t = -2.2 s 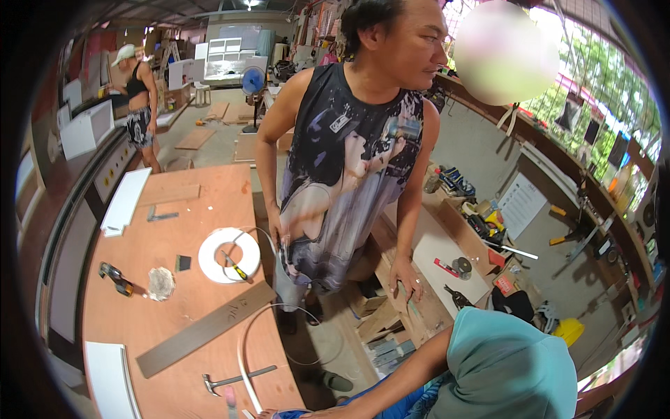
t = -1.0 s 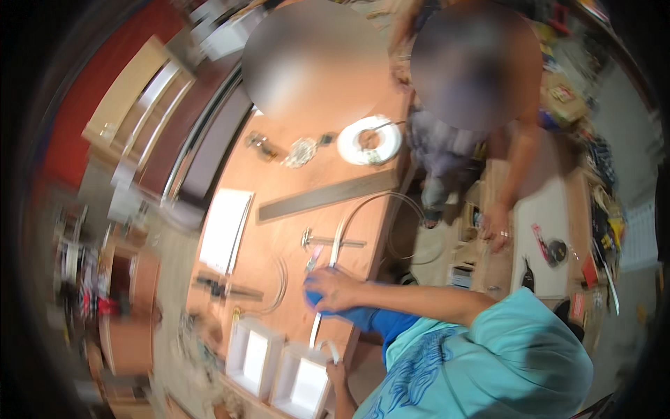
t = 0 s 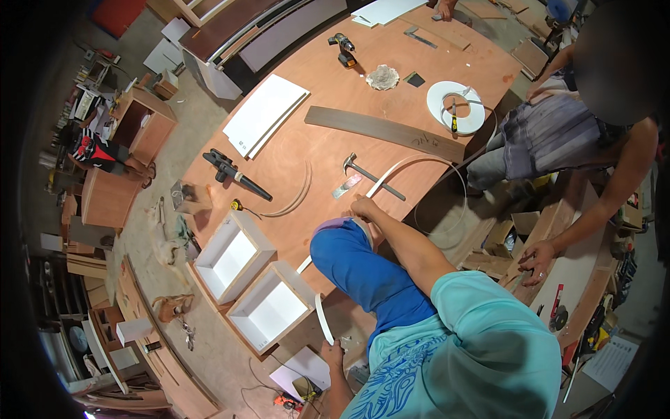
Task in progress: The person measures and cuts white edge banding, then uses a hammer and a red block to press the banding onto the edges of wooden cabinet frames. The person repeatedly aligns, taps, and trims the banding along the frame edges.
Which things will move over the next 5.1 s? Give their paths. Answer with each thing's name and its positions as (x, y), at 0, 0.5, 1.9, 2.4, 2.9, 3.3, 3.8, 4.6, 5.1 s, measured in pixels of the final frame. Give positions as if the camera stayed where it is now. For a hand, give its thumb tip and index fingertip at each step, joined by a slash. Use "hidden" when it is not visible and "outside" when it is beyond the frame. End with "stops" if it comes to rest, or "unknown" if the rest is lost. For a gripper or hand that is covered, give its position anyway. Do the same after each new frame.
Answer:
short white edge banding strip: (322, 319) (341, 310) (342, 308) (330, 299) (307, 243) (411, 201) (432, 239) (433, 252) (428, 252)
left hand: (337, 340)/(335, 343) (357, 333)/(354, 333) (360, 330)/(354, 330) (346, 316)/(338, 316) (323, 298)/(313, 296) (334, 295)/(322, 289) (318, 286)/(310, 285) (320, 280)/(315, 279) (304, 293)/(299, 291)
right hand: (353, 208)/(353, 203) (355, 273)/(353, 238) (351, 275)/(342, 237) (360, 274)/(351, 235) (342, 298)/(319, 273) (376, 266)/(377, 259) (365, 265)/(367, 261) (355, 263)/(362, 257) (357, 266)/(362, 259)

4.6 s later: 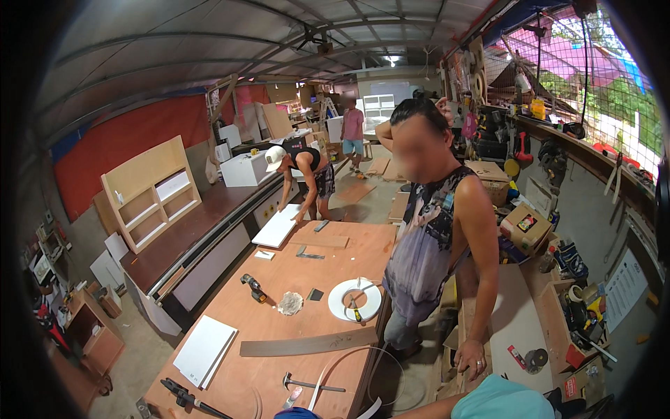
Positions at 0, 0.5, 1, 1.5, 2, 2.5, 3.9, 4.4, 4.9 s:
short white edge banding strip: (370, 411) (364, 413) outside outside (348, 397) (347, 400) (309, 417) (303, 412) outside
left hand: outside outside outside outside (275, 397)/(278, 400) (297, 386)/(292, 386) (271, 391)/(273, 392) (270, 398)/(270, 391) (264, 398)/(270, 394)
right hand: outside outside outside/(349, 415) (365, 407)/(373, 405) (399, 409)/(406, 408) (392, 413)/(396, 408) outside/(324, 418) outside outside

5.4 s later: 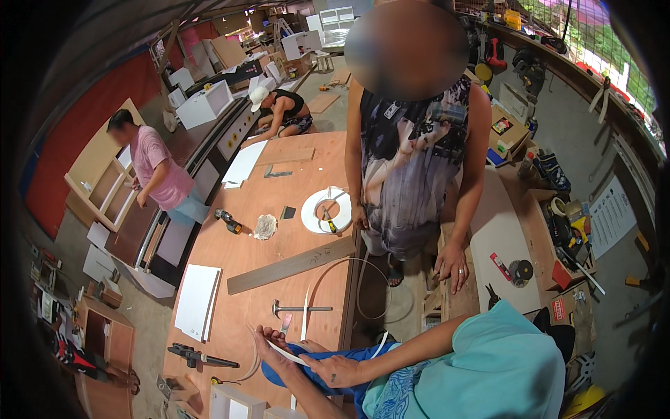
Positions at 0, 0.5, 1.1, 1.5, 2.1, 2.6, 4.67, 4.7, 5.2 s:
short white edge banding strip: (293, 357) (294, 358) (294, 360) (300, 354) (261, 338) (311, 358) (304, 378) stops
left hand: (254, 332)/(260, 327) (252, 334)/(257, 334) (250, 339)/(253, 337) (257, 336)/(259, 331) (236, 364)/(237, 362) (307, 388)/(305, 393) (306, 395)/(301, 394) stops
right hand: (317, 372)/(301, 353) (317, 372)/(303, 356) (319, 371)/(302, 353) (324, 366)/(309, 352) (285, 306)/(290, 307) (312, 346)/(313, 345) (304, 366)/(304, 366) stops

